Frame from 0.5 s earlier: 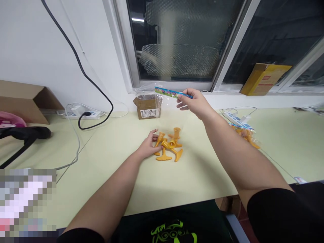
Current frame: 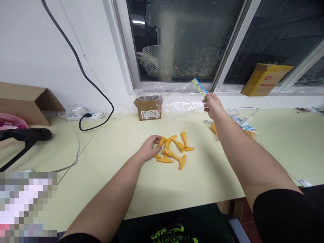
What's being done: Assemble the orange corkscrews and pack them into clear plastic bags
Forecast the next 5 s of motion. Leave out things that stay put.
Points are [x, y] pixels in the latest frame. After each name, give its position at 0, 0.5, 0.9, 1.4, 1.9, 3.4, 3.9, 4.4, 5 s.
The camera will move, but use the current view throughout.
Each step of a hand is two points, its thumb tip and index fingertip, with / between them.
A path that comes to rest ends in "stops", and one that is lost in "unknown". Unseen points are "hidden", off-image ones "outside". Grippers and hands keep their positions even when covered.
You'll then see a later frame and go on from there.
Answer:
clear plastic bag with colorful header: [185, 100] [182, 118] [181, 119] [177, 117] stops
clear plastic bag with colorful header: [225, 132] [225, 132] [225, 132] [225, 132] [222, 132] hidden [170, 138] [170, 139] [157, 136]
left hand: [161, 147]/[162, 139] [160, 146]/[161, 140] [160, 145]/[161, 141] [160, 146]/[161, 141] [162, 145]/[162, 141] [159, 139]/[159, 136] [157, 132]/[157, 134] [153, 129]/[153, 134] [144, 123]/[137, 123]
right hand: [205, 95]/[206, 97] [194, 118]/[198, 119] [182, 123]/[181, 118] [175, 118]/[174, 115] [209, 125]/[209, 120] unknown

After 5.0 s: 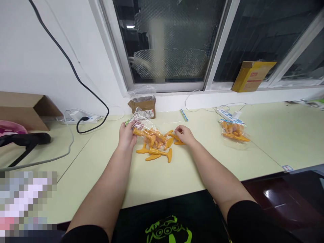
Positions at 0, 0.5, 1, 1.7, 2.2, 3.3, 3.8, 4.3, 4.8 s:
clear plastic bag with colorful header: [149, 133] [140, 127] [122, 121] [141, 119] [158, 131] [161, 120] [163, 126] [159, 122] [166, 129]
left hand: [137, 122]/[130, 122] [129, 118]/[117, 118] [111, 115]/[99, 116] [117, 112]/[117, 112] [136, 120]/[133, 121] [143, 126]/[140, 122] [151, 135]/[148, 123] unknown
right hand: [176, 132]/[176, 132] [175, 133]/[175, 133] [175, 133]/[175, 133] [170, 130]/[168, 131] [163, 136]/[164, 131] [182, 119]/[179, 118] [179, 122]/[182, 126] [179, 122]/[182, 122] [178, 122]/[178, 126]

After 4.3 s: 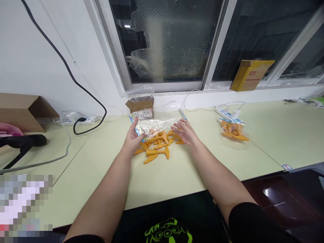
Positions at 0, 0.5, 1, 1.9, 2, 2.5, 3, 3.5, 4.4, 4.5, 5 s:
clear plastic bag with colorful header: [156, 123] [163, 129] [165, 145] [162, 140] [161, 140] [161, 145] [164, 145] [165, 142] [169, 117] stops
right hand: [177, 122]/[180, 122] [176, 122]/[176, 126] [171, 126]/[169, 133] [173, 127]/[176, 132] [173, 127]/[175, 132] [171, 129]/[174, 134] [173, 127]/[177, 132] [173, 130]/[176, 131] [171, 121]/[169, 118] [170, 122]/[168, 119] [175, 121]/[172, 115]

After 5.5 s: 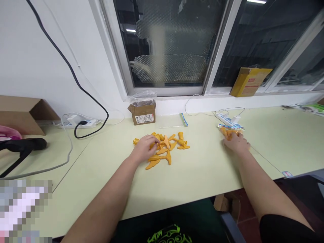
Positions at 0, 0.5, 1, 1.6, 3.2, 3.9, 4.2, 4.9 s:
clear plastic bag with colorful header: [232, 134] [204, 148] [199, 152] [202, 134] [183, 115] [168, 146] stops
left hand: [155, 144]/[160, 144] [154, 147]/[159, 148] [168, 159]/[172, 158] [168, 162]/[173, 162] [153, 140]/[154, 136] [154, 143]/[154, 141] [148, 142]/[148, 139] [152, 146]/[152, 145]
right hand: [224, 139]/[229, 135] [209, 135]/[215, 131] [203, 128]/[207, 132] [206, 114]/[207, 118] [200, 113]/[202, 116] [185, 136]/[187, 132] [185, 140]/[182, 136] [185, 148]/[179, 136]

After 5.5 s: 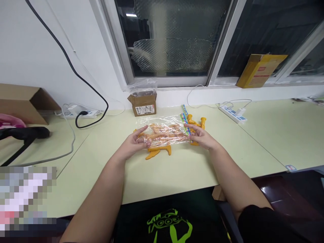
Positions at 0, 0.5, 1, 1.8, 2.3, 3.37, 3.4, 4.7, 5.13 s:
clear plastic bag with colorful header: [164, 132] [166, 131] [175, 104] [171, 111] [174, 113] stops
orange T-handle corkscrew: hidden hidden hidden hidden [153, 140] [161, 141] [160, 139] [107, 133] [107, 135]
orange corkscrew sheath: hidden hidden hidden hidden [164, 135] [172, 137] [171, 136] [215, 122] [217, 124]
left hand: [150, 145]/[147, 126] [150, 149]/[142, 122] [151, 143]/[145, 125] [151, 142]/[153, 137] [155, 144]/[154, 136] [163, 141]/[165, 138] [163, 139]/[163, 137] [111, 135]/[106, 133] [129, 132]/[127, 128]
right hand: [188, 138]/[184, 125] [190, 133]/[187, 129] [190, 111]/[189, 108] [186, 113]/[188, 112] [198, 123]/[199, 124] [173, 131]/[176, 132] [174, 132]/[177, 133] [212, 125]/[216, 119] [216, 126]/[218, 127]

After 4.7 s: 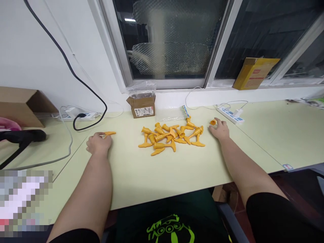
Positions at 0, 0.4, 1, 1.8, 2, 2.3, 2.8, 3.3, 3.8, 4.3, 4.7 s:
orange corkscrew sheath: [213, 123] [215, 125] [225, 126] [224, 127] [224, 127] [224, 127] [224, 127] [224, 127] [224, 127] [224, 127] hidden
orange T-handle corkscrew: [188, 140] [188, 140] [188, 140] [196, 132] [167, 146] [142, 128] [112, 134] [116, 132] [116, 136] [116, 136] hidden
orange corkscrew sheath: [196, 133] [196, 133] [196, 133] [184, 129] [179, 143] [183, 138] [218, 132] [219, 133] [219, 133] [219, 133] hidden
orange T-handle corkscrew: [198, 142] [198, 142] [198, 142] [198, 142] [198, 142] [198, 142] [198, 142] [201, 142] [165, 137] [139, 132] [121, 131]
orange corkscrew sheath: hidden hidden hidden hidden hidden hidden [198, 132] [197, 130] [177, 131] [186, 131] [212, 123]
left hand: [109, 138]/[104, 135] [128, 134]/[126, 130] [131, 135]/[131, 132] [160, 144]/[162, 133] [164, 148]/[170, 142] [146, 130]/[147, 131] [120, 137]/[113, 139] [119, 131]/[117, 132] [165, 143]/[165, 136] [138, 127]/[134, 128] [129, 133]/[118, 129]
right hand: [210, 126]/[214, 120] [214, 127]/[216, 128] [220, 126]/[225, 121] [191, 125]/[193, 129] [173, 136]/[176, 140] [180, 141]/[176, 132] [214, 133]/[217, 128] [194, 134]/[196, 128] [174, 133]/[180, 126] [183, 133]/[181, 128] [211, 123]/[212, 120]

